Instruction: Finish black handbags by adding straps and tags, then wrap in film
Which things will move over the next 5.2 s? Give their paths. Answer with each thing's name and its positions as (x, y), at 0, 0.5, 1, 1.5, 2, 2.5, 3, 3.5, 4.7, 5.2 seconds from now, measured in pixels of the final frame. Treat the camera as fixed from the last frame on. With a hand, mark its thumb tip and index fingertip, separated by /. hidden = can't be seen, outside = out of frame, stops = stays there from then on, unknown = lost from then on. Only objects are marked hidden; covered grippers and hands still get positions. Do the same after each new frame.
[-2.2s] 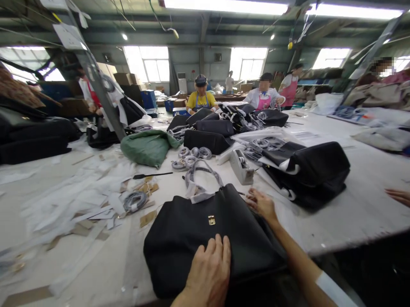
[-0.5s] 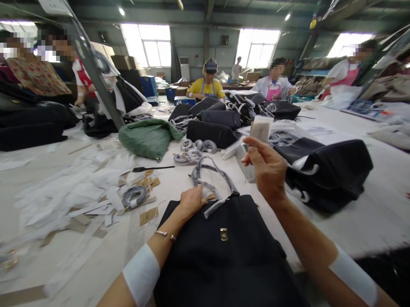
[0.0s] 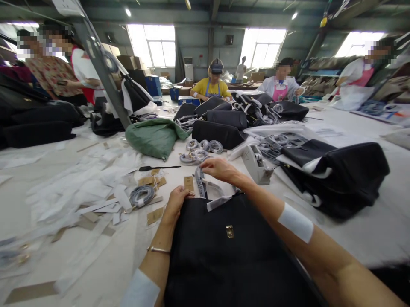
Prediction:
black handbag with gold clasp and wrapped handles: (227, 252) (230, 256) (225, 244) (205, 187) (214, 188) (221, 192) (200, 226) (200, 242) (200, 231) (202, 234)
left hand: (188, 193)/(189, 194) (199, 206)/(199, 193) (232, 276)/(245, 249) (190, 196)/(191, 187) (228, 252)/(226, 222) (166, 189)/(169, 182) (170, 194)/(175, 193) (165, 254)/(165, 244) (170, 188)/(174, 181) (178, 186)/(175, 186)
right hand: (203, 171)/(199, 169) (304, 259)/(316, 280) (320, 259)/(296, 265) (288, 237)/(280, 218) (248, 209)/(232, 191) (249, 206)/(237, 188) (238, 250)/(229, 229) (240, 209)/(241, 213) (187, 258)/(201, 240) (187, 264)/(204, 244)

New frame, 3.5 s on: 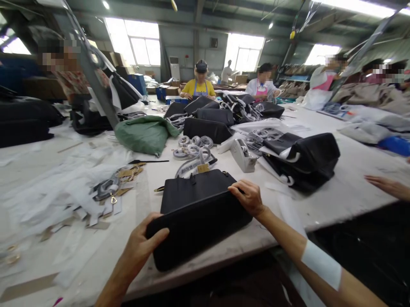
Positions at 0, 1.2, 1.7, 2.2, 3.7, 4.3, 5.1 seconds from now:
black handbag with gold clasp and wrapped handles: (199, 217) (198, 209) (199, 212) (198, 210) (194, 213) (197, 210) (201, 217)
left hand: (169, 229)/(167, 224) (167, 178)/(169, 173) (174, 176)/(170, 177) (156, 183)/(155, 183) (153, 196)/(152, 196) (192, 210)/(190, 195) (195, 213)/(196, 219)
right hand: (231, 187)/(231, 192) (189, 228)/(200, 214) (189, 234)/(202, 219) (176, 211)/(191, 206) (172, 216)/(178, 204) (212, 178)/(213, 179) (194, 160)/(192, 160)

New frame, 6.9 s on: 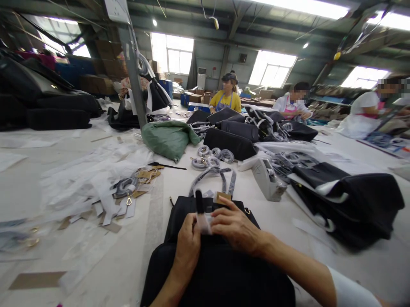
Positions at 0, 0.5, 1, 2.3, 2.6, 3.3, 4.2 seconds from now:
left hand: (196, 222)/(202, 222) (207, 228)/(208, 224) (208, 233)/(211, 226) (209, 234)/(212, 228) (208, 234)/(211, 229) (211, 240)/(214, 243) (192, 224)/(198, 210)
right hand: (220, 231)/(210, 238) (221, 203)/(215, 199) (204, 190)/(210, 194) (191, 217)/(189, 197) (195, 222)/(191, 209) unknown

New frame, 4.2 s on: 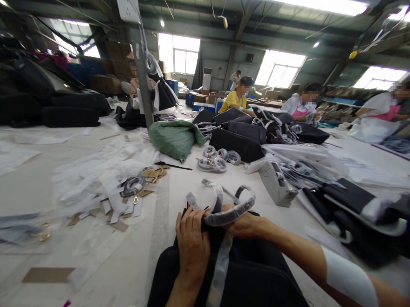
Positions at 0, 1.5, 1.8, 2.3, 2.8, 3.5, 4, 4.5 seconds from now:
black handbag with gold clasp and wrapped handles: (223, 263) (222, 258) (223, 258) (224, 240) (227, 230) (221, 227) (222, 218) (223, 216)
left hand: (199, 227)/(206, 213) (209, 227)/(209, 210) (203, 210)/(206, 211) (206, 188)/(202, 180) (204, 182)/(206, 194) (185, 186)/(180, 178) (194, 182)/(192, 186) (203, 188)/(200, 189)
right hand: (215, 221)/(214, 219) (219, 215)/(220, 216) (210, 209)/(208, 212) (225, 185)/(226, 172) (214, 176)/(208, 171) (214, 171)/(212, 166) (212, 159)/(206, 152) (221, 161)/(223, 157)

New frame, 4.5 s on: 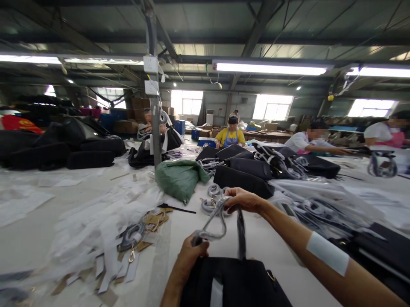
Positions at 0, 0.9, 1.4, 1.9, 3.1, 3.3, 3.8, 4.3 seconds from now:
black handbag with gold clasp and wrapped handles: (232, 283) (226, 284) (227, 292) (227, 283) (223, 272) (221, 281) (224, 281) (235, 305)
left hand: (208, 240)/(205, 240) (193, 248)/(196, 250) (204, 239)/(200, 241) (197, 230)/(194, 236) (202, 235)/(202, 242) (201, 237)/(201, 249) (209, 240)/(205, 222) (212, 209)/(221, 224)
right hand: (224, 206)/(226, 200) (242, 236)/(238, 235) (231, 205)/(213, 195) (226, 200)/(223, 200) (230, 206)/(221, 197) (233, 207)/(225, 193) (230, 211)/(223, 200) (226, 211)/(216, 203)

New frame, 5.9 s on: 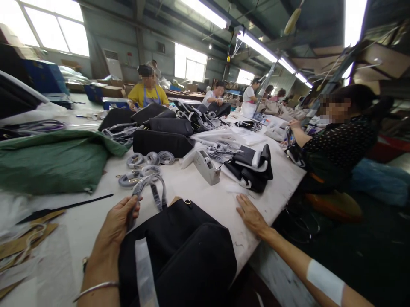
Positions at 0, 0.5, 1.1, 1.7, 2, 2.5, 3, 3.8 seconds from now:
black handbag with gold clasp and wrapped handles: (175, 261) (176, 257) (169, 249) (165, 247) (169, 258) (174, 276) (173, 298) (178, 301)
small piece of translucent film: (236, 191) (219, 188) (202, 183) (105, 201) (112, 202) hidden hidden hidden
right hand: (237, 207)/(235, 197) (225, 187)/(224, 181) (201, 181)/(201, 179) (113, 201)/(107, 204) (125, 198)/(119, 198) (148, 283)/(136, 254) (155, 240)/(148, 231) unknown

